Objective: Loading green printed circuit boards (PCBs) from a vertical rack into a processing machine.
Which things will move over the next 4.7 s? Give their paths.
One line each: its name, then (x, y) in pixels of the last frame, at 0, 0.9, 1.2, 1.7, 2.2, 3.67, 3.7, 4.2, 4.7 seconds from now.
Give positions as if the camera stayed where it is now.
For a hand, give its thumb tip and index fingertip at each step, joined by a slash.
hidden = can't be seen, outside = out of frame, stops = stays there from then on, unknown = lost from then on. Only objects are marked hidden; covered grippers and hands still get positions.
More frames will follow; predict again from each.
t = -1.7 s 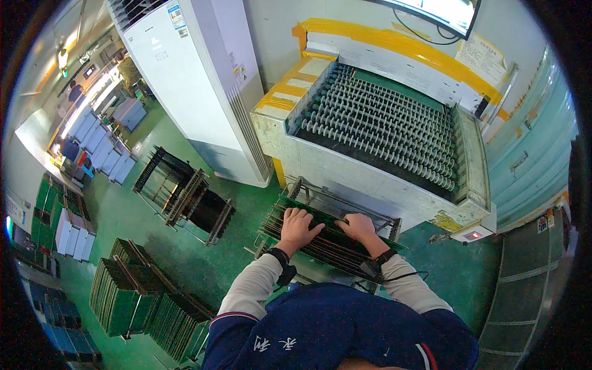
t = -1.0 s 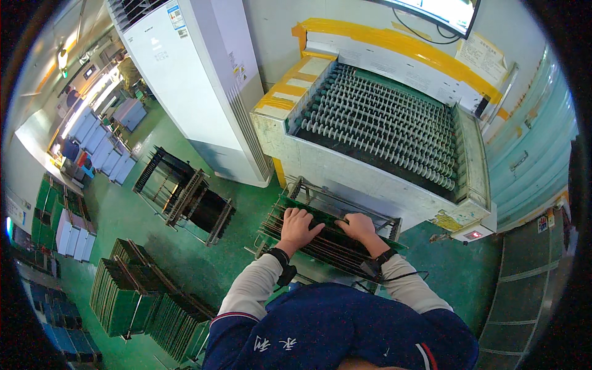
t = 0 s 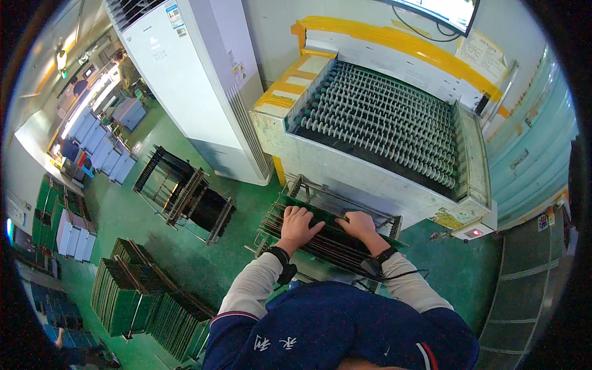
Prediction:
green circuit board: (333, 221) (333, 221) (332, 222) (333, 222) (333, 219) (400, 118) (398, 116) (394, 94) (394, 94)
right hand: (335, 221)/(347, 222) (335, 221)/(348, 222) (335, 220)/(347, 223) (335, 220)/(347, 223) (339, 219)/(349, 218) (412, 140)/(412, 140) (410, 137)/(409, 136) (394, 121)/(389, 125) (351, 216)/(349, 216)

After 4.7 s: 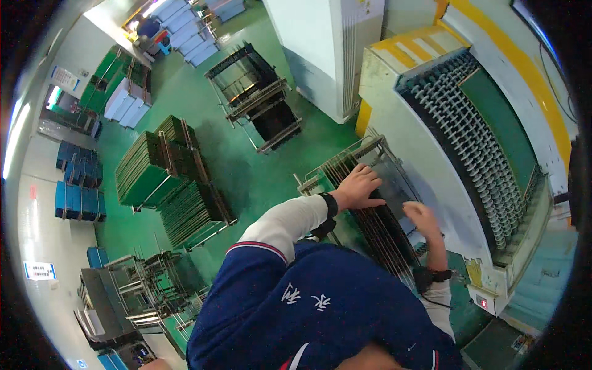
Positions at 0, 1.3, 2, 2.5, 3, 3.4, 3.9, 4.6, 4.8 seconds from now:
green circuit board: hidden (361, 203) (491, 174) (486, 177) (518, 176) (519, 175) (514, 168) stops
right hand: (407, 207)/(405, 205) (395, 218)/(401, 219) (508, 238)/(510, 234) (448, 205)/(442, 204) (453, 181)/(440, 182) (455, 172)/(442, 174) (419, 189)/(411, 191) (393, 216)/(395, 220) (390, 216)/(394, 221)

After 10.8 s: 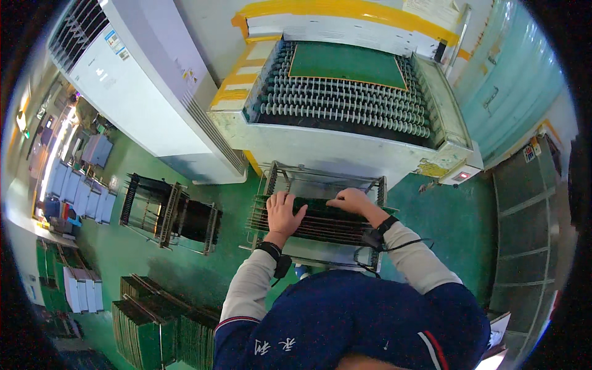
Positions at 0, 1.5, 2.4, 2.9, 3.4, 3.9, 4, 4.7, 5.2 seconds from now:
green circuit board: (319, 206) (345, 101) (350, 107) (358, 96) (363, 93) (373, 90) (371, 77) stops
right hand: (327, 205)/(338, 204) (401, 126)/(399, 119) (343, 147)/(341, 151) (342, 134)/(335, 144) (341, 134)/(334, 148) (344, 128)/(333, 136) (342, 129)/(332, 138) (327, 213)/(333, 213) (328, 213)/(336, 213)

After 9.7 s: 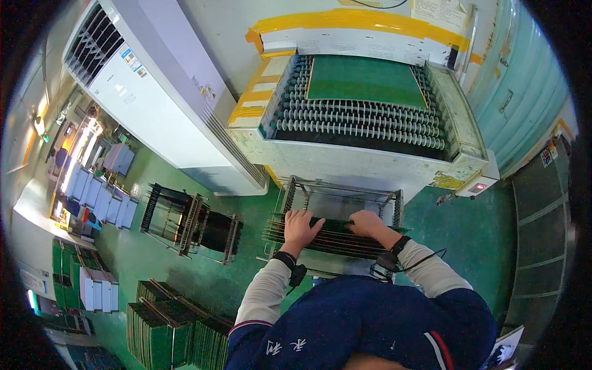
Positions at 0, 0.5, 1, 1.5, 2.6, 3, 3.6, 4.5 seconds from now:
green circuit board: (334, 226) (334, 226) (334, 225) (334, 225) (335, 211) (341, 213) (379, 110) (362, 124)
left hand: (323, 220)/(311, 218) (323, 221)/(311, 218) (323, 220)/(312, 217) (323, 220)/(312, 217) (329, 230)/(318, 214) (338, 231)/(322, 227) (332, 230)/(318, 227) (326, 233)/(312, 228)
right hand: (346, 227)/(353, 225) (347, 227)/(353, 225) (348, 227)/(353, 224) (347, 227)/(353, 225) (351, 216)/(357, 210) (354, 218)/(362, 212) (429, 124)/(426, 121) (359, 152)/(351, 162)

